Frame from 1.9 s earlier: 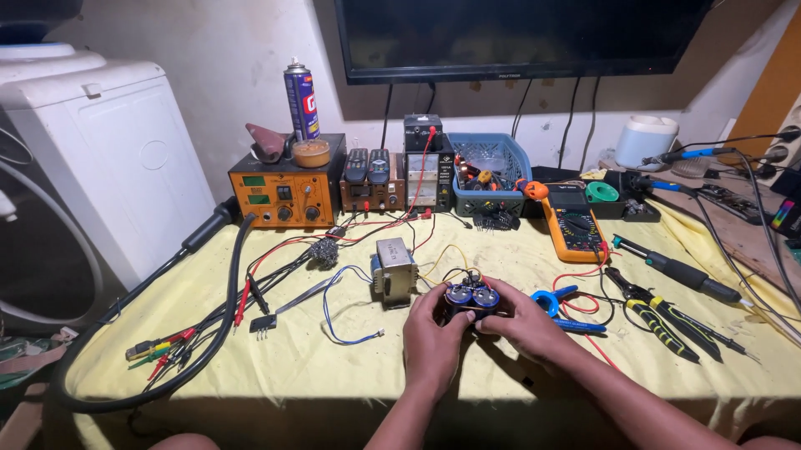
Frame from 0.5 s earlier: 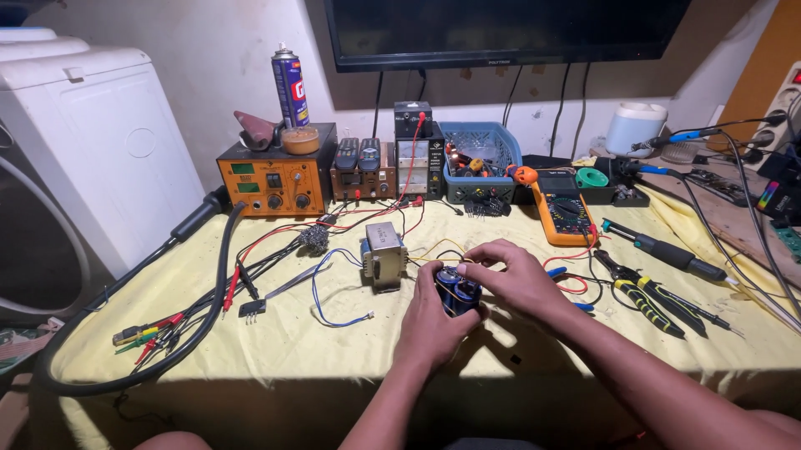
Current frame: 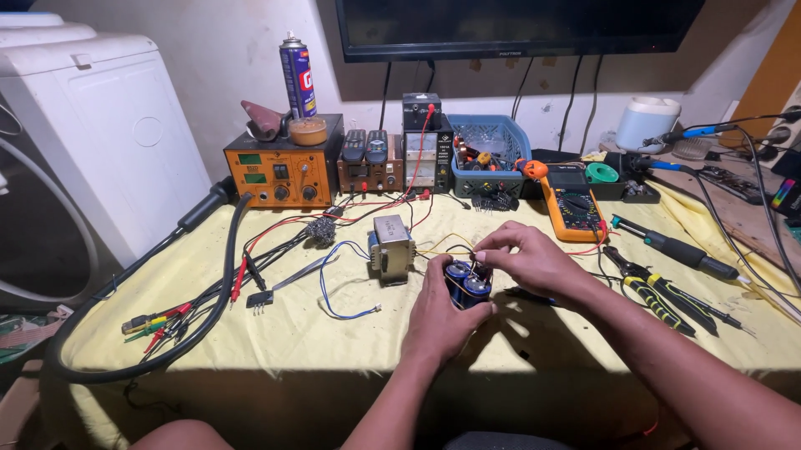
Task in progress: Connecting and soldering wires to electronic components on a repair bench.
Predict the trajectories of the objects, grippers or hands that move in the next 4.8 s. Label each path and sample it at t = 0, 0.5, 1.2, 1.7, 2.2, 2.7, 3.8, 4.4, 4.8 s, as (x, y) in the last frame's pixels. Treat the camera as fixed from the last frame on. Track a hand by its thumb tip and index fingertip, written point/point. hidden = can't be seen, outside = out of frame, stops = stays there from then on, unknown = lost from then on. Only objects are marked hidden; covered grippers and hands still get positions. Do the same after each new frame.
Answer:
blue capacitor assembly with wires: (467, 284) (464, 285) (469, 290) (444, 274) (431, 279) (419, 281) (408, 275) (436, 283) (446, 288)
left hand: (492, 311)/(453, 263) (489, 316)/(451, 262) (395, 239)/(399, 217) (431, 272)/(425, 265) (421, 260)/(415, 252) (410, 246)/(414, 234) (406, 294)/(388, 260) (454, 308)/(422, 298) (467, 312)/(424, 295)
right hand: (480, 255)/(471, 253) (501, 306)/(474, 259) (473, 327)/(472, 279) (424, 295)/(462, 272) (411, 297)/(453, 272) (396, 305)/(438, 272) (420, 307)/(431, 252) (465, 267)/(439, 265) (425, 263)/(438, 260)

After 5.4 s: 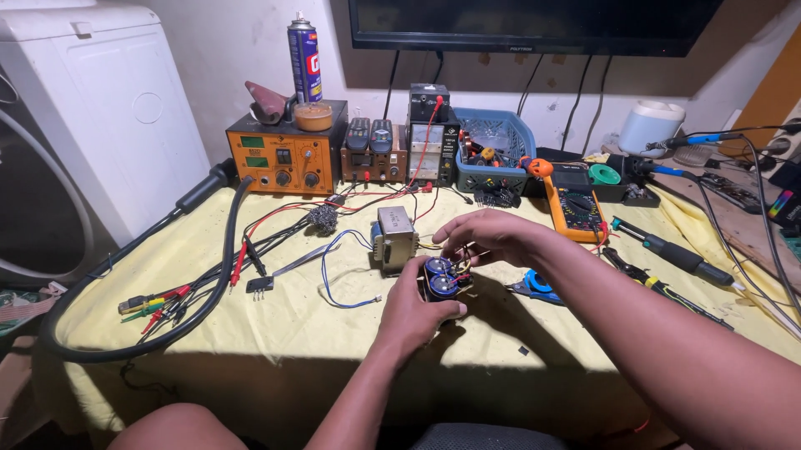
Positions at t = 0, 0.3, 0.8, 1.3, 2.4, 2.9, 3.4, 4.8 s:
blue capacitor assembly with wires: (442, 279) (433, 272) (417, 268) (416, 261) (410, 266) (409, 267) (408, 268) (405, 258)
left hand: (463, 315)/(434, 262) (455, 306)/(424, 254) (444, 297)/(409, 250) (432, 290)/(403, 241) (408, 289)/(396, 253) (405, 284)/(394, 249) (405, 284)/(393, 253) (392, 273)/(385, 245)
right hand: (448, 248)/(438, 243) (443, 252)/(437, 248) (438, 236)/(427, 246) (439, 287)/(421, 243) (444, 277)/(428, 256) (440, 273)/(434, 258) (439, 277)/(430, 263) (432, 269)/(428, 265)

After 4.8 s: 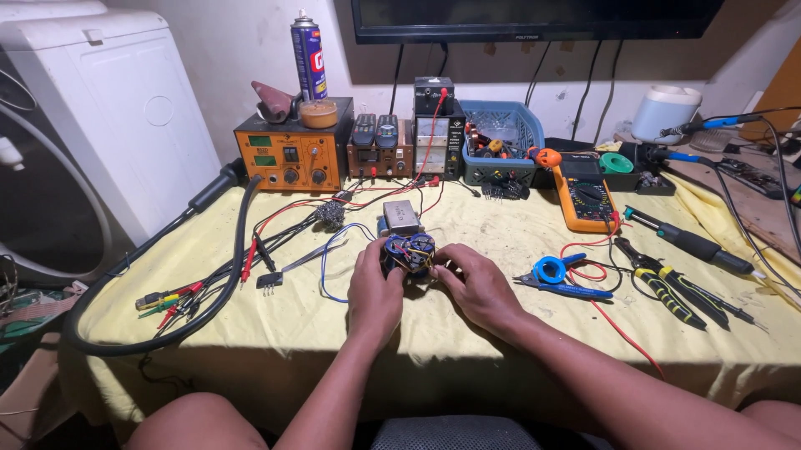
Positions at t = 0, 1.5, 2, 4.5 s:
blue capacitor assembly with wires: (409, 255) (436, 268) (437, 267) (440, 259)
left hand: (397, 271)/(389, 242) (445, 287)/(418, 266) (447, 286)/(418, 264) (464, 269)/(429, 252)
right hand: (437, 266)/(432, 262) (497, 225)/(481, 225) (725, 284)/(757, 331) unknown

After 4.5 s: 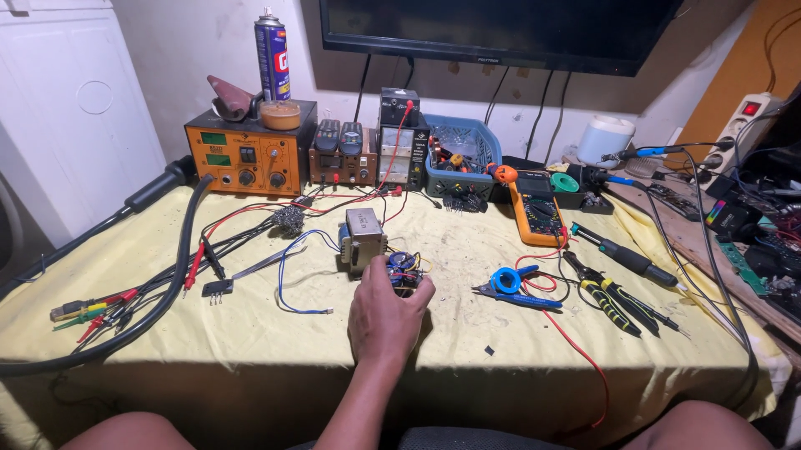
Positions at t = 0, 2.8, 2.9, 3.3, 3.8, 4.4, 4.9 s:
left hand: (426, 282)/(391, 264) (427, 277)/(390, 266) (427, 277)/(391, 266) (430, 280)/(388, 262) (426, 277)/(391, 266) (427, 275)/(395, 266) (428, 302)/(387, 255)

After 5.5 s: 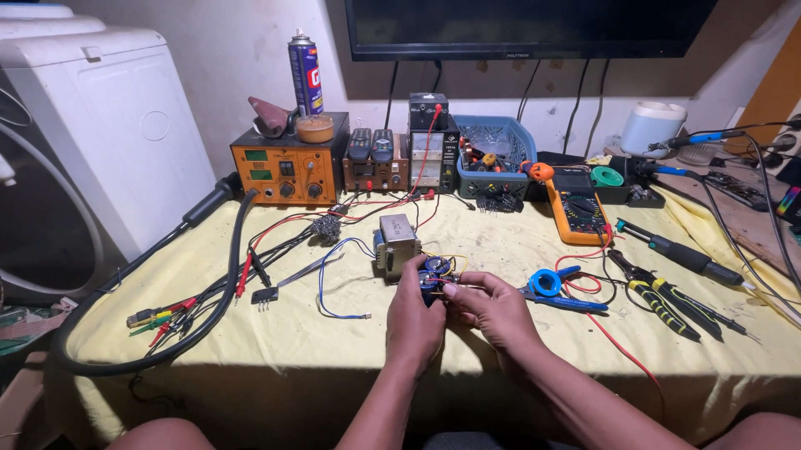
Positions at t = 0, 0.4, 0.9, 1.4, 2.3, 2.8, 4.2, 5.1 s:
left hand: (438, 302)/(425, 259) (437, 304)/(428, 259) (439, 305)/(426, 258) (435, 310)/(411, 258) (429, 296)/(413, 259) (420, 293)/(412, 260) stops
right hand: (443, 289)/(453, 279) (448, 290)/(454, 275) (450, 297)/(457, 275) (461, 304)/(462, 284) (460, 300)/(456, 291) (466, 293)/(460, 287) (455, 270)/(443, 265) (448, 278)/(444, 267)

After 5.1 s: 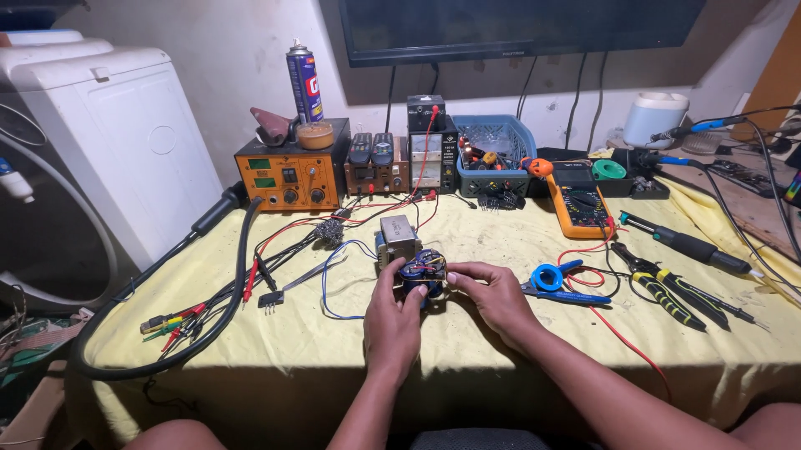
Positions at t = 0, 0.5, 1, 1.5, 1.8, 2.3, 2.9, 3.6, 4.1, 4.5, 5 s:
blue transformer wire pair: (324, 281) (324, 281) (324, 281) (324, 281) (324, 281) (324, 281) (324, 281) (324, 281) (338, 250) (336, 249) (345, 251)
left hand: (419, 288)/(405, 261) (419, 289)/(404, 266) (418, 286)/(401, 267) (418, 287)/(400, 265) (418, 287)/(401, 266) (423, 291)/(407, 263) (407, 285)/(396, 254) (327, 305)/(308, 289) (333, 272)/(332, 274) (352, 267)/(349, 267) (342, 250)/(344, 255)
right hand: (447, 277)/(443, 266) (447, 276)/(441, 266) (443, 281)/(435, 264) (441, 283)/(435, 263) (441, 282)/(433, 269) (447, 283)/(441, 271) (442, 281)/(434, 269) (436, 285)/(433, 279) (434, 285)/(436, 269) (437, 243)/(427, 236) (371, 252)/(365, 243)

